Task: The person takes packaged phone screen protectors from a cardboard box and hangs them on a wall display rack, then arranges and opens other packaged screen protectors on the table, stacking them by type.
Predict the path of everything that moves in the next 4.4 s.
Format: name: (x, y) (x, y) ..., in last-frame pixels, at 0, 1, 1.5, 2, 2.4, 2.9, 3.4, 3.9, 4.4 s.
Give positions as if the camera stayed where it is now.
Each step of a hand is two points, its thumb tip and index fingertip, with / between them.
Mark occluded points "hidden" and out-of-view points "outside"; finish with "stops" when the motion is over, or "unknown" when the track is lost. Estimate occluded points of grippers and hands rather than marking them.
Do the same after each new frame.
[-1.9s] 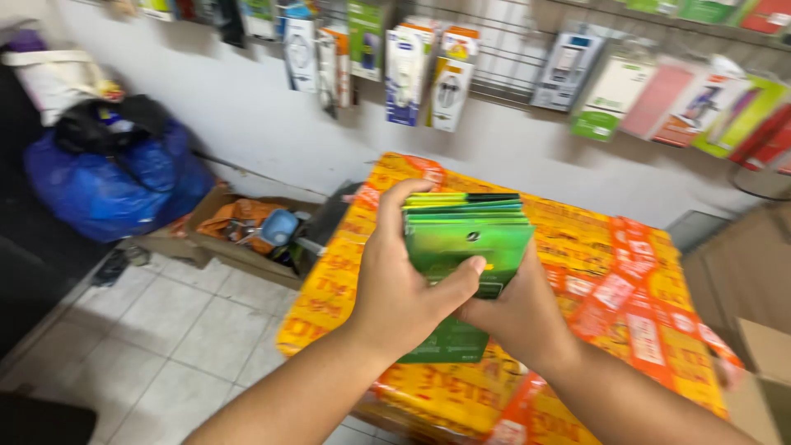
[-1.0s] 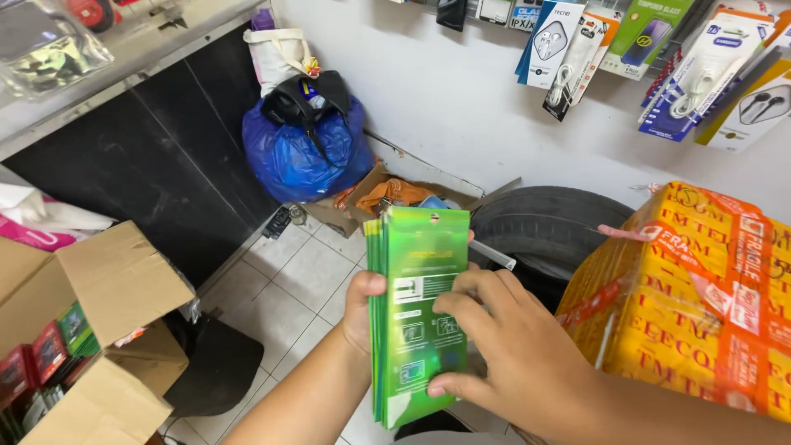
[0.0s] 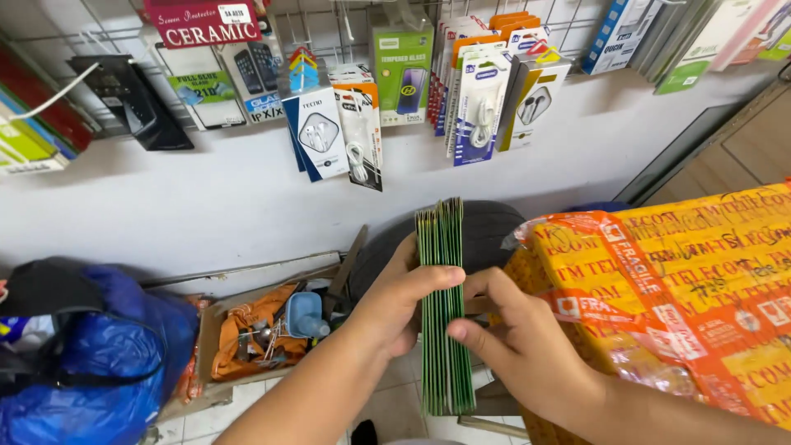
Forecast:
stack of green screen protector packs: (442, 309) (459, 11) outside outside outside outside outside outside outside
left hand: (451, 271)/(450, 239) outside outside outside outside outside outside outside outside
right hand: (454, 328)/(461, 297) outside outside outside outside outside outside outside outside

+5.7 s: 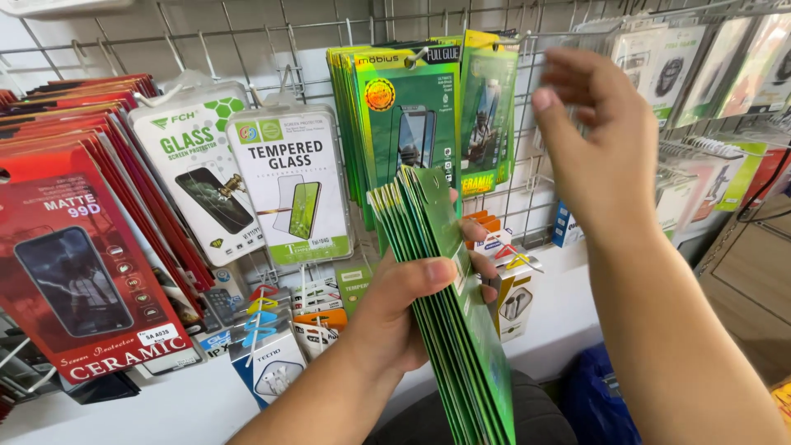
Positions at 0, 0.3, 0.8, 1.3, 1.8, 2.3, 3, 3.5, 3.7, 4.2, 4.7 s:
stack of green screen protector packs: (445, 309) (454, 310) (427, 314) (440, 315) (451, 315) (429, 310) (427, 314) (431, 313) (435, 313) (415, 293) (420, 303)
green Mobius screen protector pack: hidden hidden (543, 141) (510, 122) (462, 112) (462, 112) (462, 112) hidden hidden hidden hidden
green Mobius screen protector pack: hidden hidden hidden hidden hidden (504, 261) (528, 113) (475, 115) stops
green Mobius screen protector pack: hidden hidden hidden hidden hidden hidden hidden hidden hidden (562, 216) (529, 106)
left hand: (442, 266)/(455, 195) (450, 253)/(472, 208) (414, 261)/(436, 204) (430, 281)/(457, 219) (443, 278)/(462, 223) (410, 256)/(475, 243) (413, 291)/(445, 203) (417, 284)/(442, 205) (436, 282)/(462, 222) (385, 257)/(393, 185) (409, 278)/(408, 193)
right hand: (535, 104)/(552, 65) (447, 325)/(487, 265) (580, 127)/(572, 120) (541, 95)/(540, 91) (469, 258)/(500, 151) (525, 254)/(515, 223) (559, 84)/(559, 59) (472, 198)/(504, 112) (436, 333)/(441, 194) (545, 277)/(519, 186) (491, 134)/(513, 38)

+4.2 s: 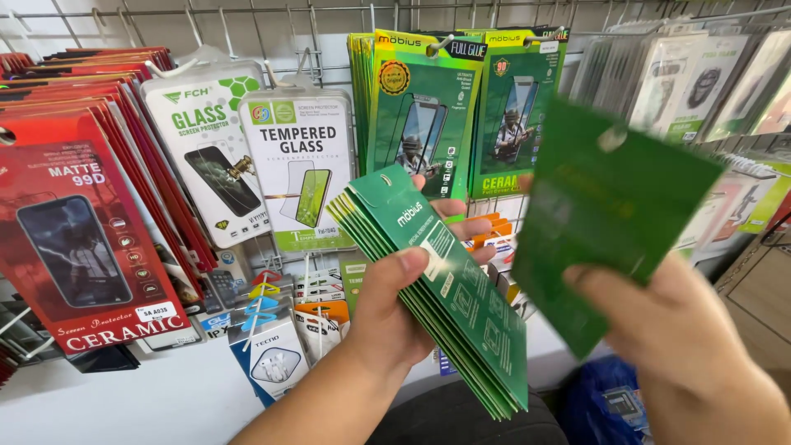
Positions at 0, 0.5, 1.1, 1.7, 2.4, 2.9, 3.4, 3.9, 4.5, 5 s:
stack of green screen protector packs: (439, 290) (443, 301) (458, 267) (462, 236) (473, 281) (449, 295) (442, 282) (445, 266) (425, 235) (410, 247)
green Mobius screen protector pack: (606, 222) (569, 107) (501, 116) (501, 116) (501, 116) (501, 116) (501, 116) hidden hidden hidden
teal Matte Ceramic pack: hidden hidden hidden hidden hidden (598, 103) (561, 112) (571, 105) (526, 91) (526, 91)
green and white Matte Ceramic pack: hidden hidden hidden hidden hidden (474, 285) (466, 287) (472, 271) (453, 226) (477, 203)
left hand: (413, 250)/(423, 178) (436, 274)/(438, 188) (439, 244)/(421, 185) (519, 287)/(443, 183) (500, 291)/(457, 207) (463, 280)/(444, 178) (444, 312)/(496, 171) (430, 287)/(512, 175) (423, 264)/(483, 161) (430, 240)/(446, 194)
right hand: (576, 285)/(556, 189) (524, 134)/(557, 34) (474, 329)/(486, 218) (509, 295)/(525, 234) (496, 333)/(498, 271) (637, 104)/(638, 87) (587, 111)/(589, 106) (598, 110)/(601, 104) (498, 203)/(517, 147) (501, 193)/(520, 162)

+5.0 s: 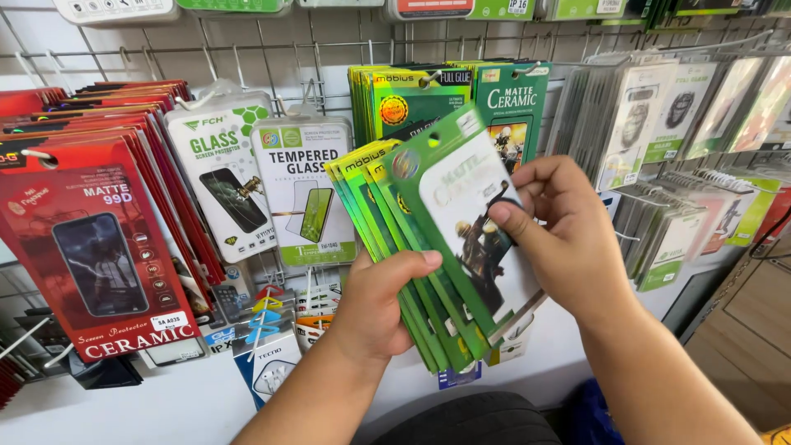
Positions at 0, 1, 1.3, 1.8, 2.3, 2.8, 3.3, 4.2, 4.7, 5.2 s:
stack of green screen protector packs: (408, 266) (425, 259) (413, 264) (438, 261) (445, 260) (446, 252) (460, 255) (449, 251) (449, 254) (457, 257)
green and white Matte Ceramic pack: (470, 222) (510, 118) (510, 118) hidden hidden hidden hidden hidden hidden hidden
green Mobius screen protector pack: hidden (467, 246) (470, 242) (538, 136) (527, 135) (527, 135) hidden hidden hidden hidden
green Mobius screen protector pack: hidden hidden hidden (458, 262) (465, 256) (532, 201) (523, 146) (513, 121) stops
green Mobius screen protector pack: hidden hidden hidden hidden hidden (457, 259) (469, 256) (554, 151) (535, 138) (526, 126)
left hand: (427, 258)/(441, 214) (430, 269)/(451, 226) (433, 264)/(448, 221) (437, 272)/(450, 232) (446, 272)/(463, 228) (458, 263)/(466, 225) (469, 261)/(480, 224) (464, 260)/(482, 203) (469, 263)/(489, 207) (476, 269)/(492, 212)
right hand: (494, 213)/(511, 184) (553, 121)/(578, 84) (486, 213)/(503, 202) (559, 111)/(577, 121) (567, 115)/(605, 93) (531, 181)/(529, 164) (537, 117)/(546, 113) (571, 121)/(575, 107) (552, 121)/(579, 55) (490, 122)/(578, 57)

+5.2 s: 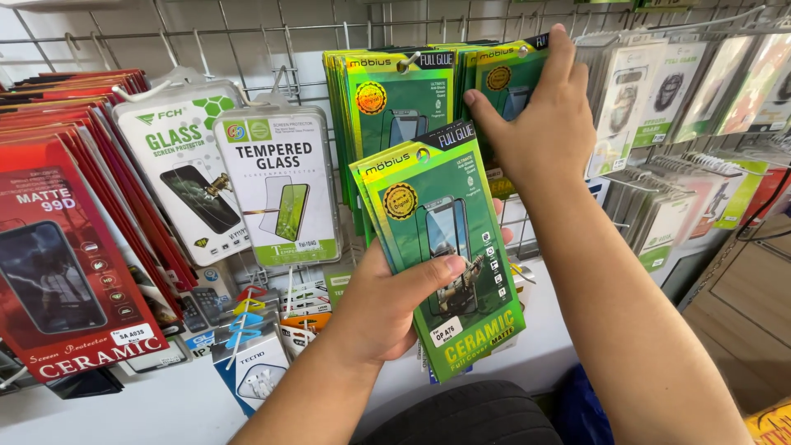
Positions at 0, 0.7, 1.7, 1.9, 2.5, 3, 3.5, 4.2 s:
stack of green screen protector packs: (439, 251) (436, 254) (526, 271) (504, 270) (458, 266) (441, 262) (461, 255) (528, 138)
green Mobius screen protector pack: (509, 105) (509, 114) (582, 126) (552, 113) (504, 116) (504, 116) hidden hidden
green Mobius screen protector pack: (444, 251) (441, 253) (531, 271) (509, 270) (465, 266) (509, 186) (510, 127) hidden
left hand: (459, 264)/(475, 200) (455, 268)/(472, 203) (550, 292)/(570, 225) (528, 289)/(544, 220) (483, 281)/(499, 218) (473, 266)/(473, 227) (483, 268)/(482, 251) (569, 268)/(502, 180)
right hand: (471, 102)/(564, 28) (480, 108)/(543, 27) (535, 149)/(626, 63) (512, 122)/(591, 44) (481, 109)/(546, 41) (499, 148)/(490, 120) (526, 97)/(555, 66) (545, 70)/(555, 23)

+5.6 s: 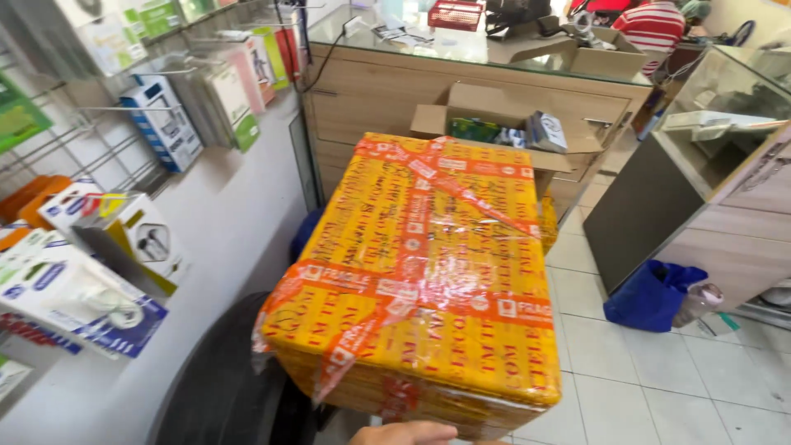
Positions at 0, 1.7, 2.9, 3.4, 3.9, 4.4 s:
bunch of dark green screen protector packs: (473, 130) (473, 130) (462, 142) (456, 152) (451, 159) (453, 161)

